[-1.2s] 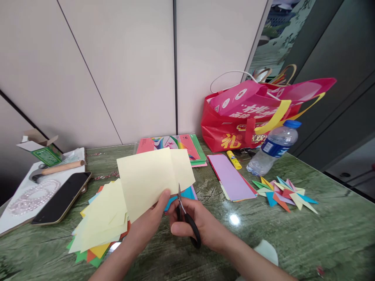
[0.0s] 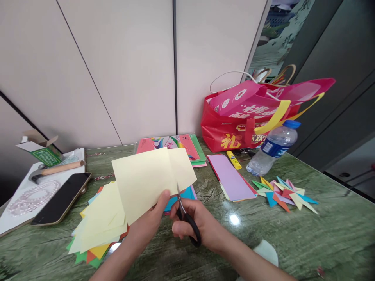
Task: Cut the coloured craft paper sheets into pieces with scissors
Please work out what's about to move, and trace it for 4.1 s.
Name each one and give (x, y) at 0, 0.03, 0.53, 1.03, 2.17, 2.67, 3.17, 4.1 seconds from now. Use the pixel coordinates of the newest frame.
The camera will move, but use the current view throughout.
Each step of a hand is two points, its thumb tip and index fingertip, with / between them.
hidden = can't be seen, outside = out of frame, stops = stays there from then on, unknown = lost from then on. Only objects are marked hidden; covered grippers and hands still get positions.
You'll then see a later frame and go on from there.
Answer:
pale yellow paper sheet: (152, 181) (152, 181) (154, 182) (153, 182) (155, 183) (155, 183) (154, 184) (160, 183)
right hand: (170, 228)/(173, 220) (170, 228)/(173, 220) (173, 230)/(171, 215) (174, 228)/(172, 216) (174, 226)/(173, 215) (173, 222)/(172, 215) stops

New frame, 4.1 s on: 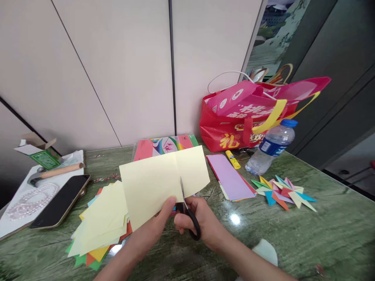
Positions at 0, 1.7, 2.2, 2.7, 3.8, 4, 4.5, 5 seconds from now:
black-handled scissors: (186, 210) (186, 209) (202, 184) (211, 183) (228, 177) (225, 185) (198, 191) (185, 197)
pale yellow paper sheet: (159, 184) (147, 183) (155, 177) (163, 187) (172, 193) (172, 192) (171, 200) (104, 216)
pale yellow paper piece: hidden (241, 198) (241, 198) (241, 198) (227, 199) (216, 204) (179, 208) (102, 220)
left hand: (169, 196)/(166, 189) (170, 189)/(176, 187) (167, 188)/(165, 180) (169, 196)/(170, 187) (173, 202)/(176, 187) (171, 199)/(175, 189) (179, 201)/(180, 201) (99, 183)/(91, 182)
right hand: (174, 222)/(175, 216) (175, 217)/(173, 215) (207, 194)/(202, 184) (221, 189)/(214, 185) (236, 181)/(230, 176) (218, 190)/(219, 183) (187, 192)/(194, 185) (184, 208)/(178, 195)

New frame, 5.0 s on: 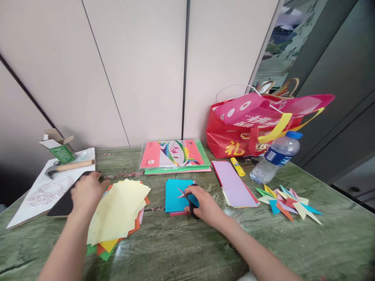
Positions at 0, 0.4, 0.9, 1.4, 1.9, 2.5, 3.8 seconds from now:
black-handled scissors: (190, 199) (190, 199) (189, 200) (193, 198) (200, 194) (197, 196) (212, 184)
left hand: (110, 179)/(101, 177) (97, 178)/(81, 177) (100, 172)/(81, 173) (166, 183)/(166, 174) (167, 191)/(168, 185) (169, 191)/(171, 194) (168, 187)/(171, 188)
right hand: (188, 210)/(183, 197) (189, 211)/(184, 197) (190, 211)/(183, 200) (188, 207)/(187, 197) (190, 193)/(197, 190) (189, 201)/(192, 193) (202, 181)/(206, 179)

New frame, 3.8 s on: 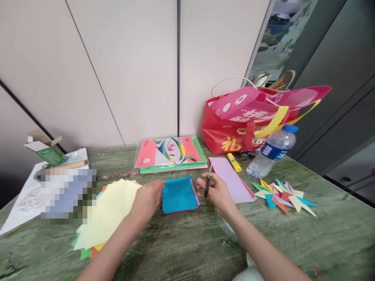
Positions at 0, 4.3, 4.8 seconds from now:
black-handled scissors: (208, 181) (169, 202) (173, 209)
turquoise paper sheet: (178, 194) (157, 177) (155, 178)
left hand: (163, 186)/(167, 187) (161, 182)/(170, 195) (163, 182)/(165, 184)
right hand: (197, 179)/(202, 177) (165, 206)/(160, 203) (161, 224)/(161, 208)

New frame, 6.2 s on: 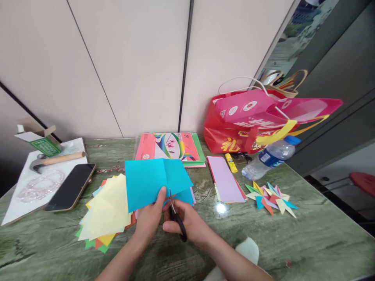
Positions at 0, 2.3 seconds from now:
right hand: (165, 234)/(164, 214) (163, 224)/(164, 216)

